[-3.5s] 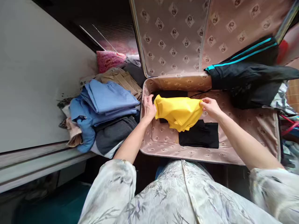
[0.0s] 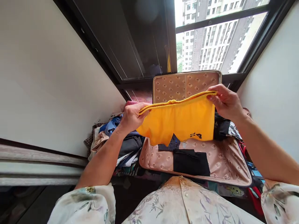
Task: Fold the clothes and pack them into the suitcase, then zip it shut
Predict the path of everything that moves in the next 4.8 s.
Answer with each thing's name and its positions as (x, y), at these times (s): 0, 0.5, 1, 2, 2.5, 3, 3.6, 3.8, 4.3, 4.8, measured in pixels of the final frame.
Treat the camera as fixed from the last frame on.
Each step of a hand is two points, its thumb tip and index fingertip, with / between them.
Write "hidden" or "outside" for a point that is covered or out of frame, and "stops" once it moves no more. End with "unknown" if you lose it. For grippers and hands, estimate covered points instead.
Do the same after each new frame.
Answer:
yellow shorts: (178, 121) (188, 153) (179, 139) (170, 166) (184, 154) (185, 145) (180, 136) (179, 133) (187, 126) (194, 129)
left hand: (151, 108)/(152, 108) (183, 121)/(184, 120) (149, 117)/(148, 119) (149, 152)/(153, 150) (185, 150)/(183, 136) (175, 131)/(181, 118) (168, 112)/(177, 105) (169, 114)/(178, 105) (172, 104)/(170, 104) (177, 140)/(180, 137)
right hand: (206, 95)/(205, 94) (183, 126)/(190, 125) (218, 114)/(220, 108) (184, 148)/(180, 147) (187, 123)/(185, 118) (193, 124)/(193, 116) (199, 118)/(197, 111) (191, 135)/(183, 106) (193, 117)/(195, 112) (206, 96)/(199, 104)

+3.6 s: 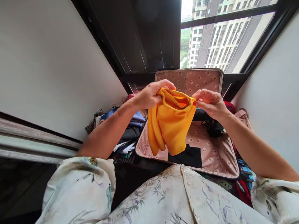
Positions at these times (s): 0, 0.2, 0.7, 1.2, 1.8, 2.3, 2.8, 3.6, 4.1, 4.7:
yellow shorts: (172, 121) (172, 120) (179, 112) (185, 115) (177, 143) (161, 130) (153, 142) (157, 137) (160, 137) (160, 137)
left hand: (164, 101)/(173, 95) (166, 104)/(175, 96) (169, 96)/(168, 97) (171, 129)/(175, 128) (164, 144)/(163, 138) (148, 135)/(150, 133) (143, 141)/(141, 141) (155, 139)/(159, 136) (155, 153)/(158, 144) (155, 156)/(157, 152)
right hand: (191, 107)/(191, 102) (182, 123)/(179, 98) (186, 108)/(190, 105) (202, 91)/(195, 99) (190, 143)/(189, 137) (181, 137)/(177, 135) (171, 144)/(173, 147) (170, 139)/(172, 135) (165, 152)/(163, 144) (197, 122)/(196, 114)

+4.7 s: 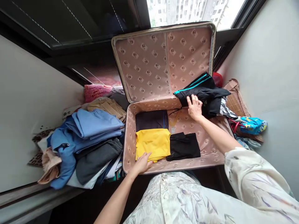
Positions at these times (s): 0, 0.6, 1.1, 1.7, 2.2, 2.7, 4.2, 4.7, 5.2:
black garment with teal stripes: (199, 92) (190, 100) (163, 139) (184, 133) (182, 115) (185, 117) stops
black and white patterned garment: (219, 108) (219, 108) (219, 108) (219, 108) (219, 108) (219, 108) hidden (214, 102) (227, 96)
left hand: (152, 162)/(152, 154) (152, 142)/(158, 141) (156, 140)/(159, 138) (167, 135)/(168, 134) (169, 122)/(164, 117) (174, 126)/(173, 118) (169, 144)/(168, 141) (166, 151)/(165, 150) (176, 133)/(178, 134)
right hand: (190, 108)/(187, 97) (182, 105)/(181, 102) (176, 136)/(176, 131) (195, 132)/(194, 134) (198, 116)/(201, 110) (188, 115)/(188, 111) unknown

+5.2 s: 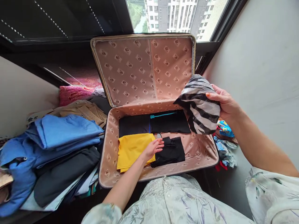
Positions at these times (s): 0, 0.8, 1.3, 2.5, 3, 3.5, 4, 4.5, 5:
black and white patterned garment: (200, 105) (177, 145) stops
folded light blue garment: (68, 129) (68, 129) (68, 129) (54, 133) (69, 156) (112, 148) (126, 130) (117, 133) (117, 133)
left hand: (160, 139)/(162, 140) (165, 154)/(164, 146) (168, 160)/(177, 151) (37, 132)/(44, 129) (37, 152)/(48, 145) (102, 127)/(102, 124) (102, 166)/(104, 161) (72, 153)/(69, 140) (55, 148)/(66, 141)
right hand: (205, 95)/(202, 87) (193, 147)/(191, 136) (189, 154)/(184, 139) (165, 145)/(160, 137) (117, 156)/(123, 116) (134, 144)/(137, 139) (137, 133)/(145, 123) (129, 139)/(128, 134) (135, 138)/(134, 133)

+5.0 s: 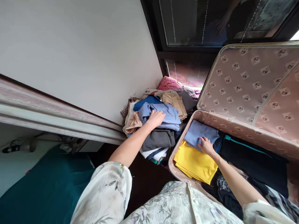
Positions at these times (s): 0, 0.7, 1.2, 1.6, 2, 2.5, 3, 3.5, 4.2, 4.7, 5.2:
folded light blue garment: (164, 114) (167, 109) (172, 113) (171, 118) (171, 116) (172, 106) (178, 100) (177, 108) stops
folded light blue garment: (167, 126) (167, 126) (167, 126) (167, 126) (167, 126) (167, 126) (167, 126) (172, 120) (197, 160) (194, 162) (194, 162)
left hand: (161, 119)/(165, 118) (159, 106)/(160, 108) (165, 110)/(172, 110) (165, 131)/(172, 130) (159, 129)/(164, 118) (175, 111)/(177, 110) (168, 114)/(172, 107) (167, 121)/(163, 111) (185, 156)/(184, 144) (183, 159)/(190, 152) (192, 161)/(193, 157)
right hand: (198, 144)/(198, 138) (198, 140)/(197, 136) (201, 124)/(192, 128) (180, 126)/(181, 122) (183, 119)/(182, 113) (187, 106)/(186, 103) (191, 96)/(189, 95) (183, 124)/(185, 121) (208, 156)/(211, 156) (196, 172)/(194, 158) (194, 174)/(190, 161)

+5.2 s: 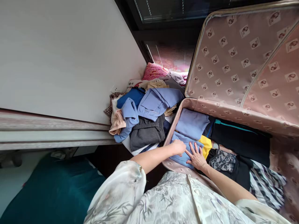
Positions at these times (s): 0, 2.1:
folded light blue garment: (158, 101) (187, 123)
left hand: (184, 150)/(185, 146) (162, 124)/(169, 115)
right hand: (187, 160)/(184, 149) (197, 147)/(192, 126)

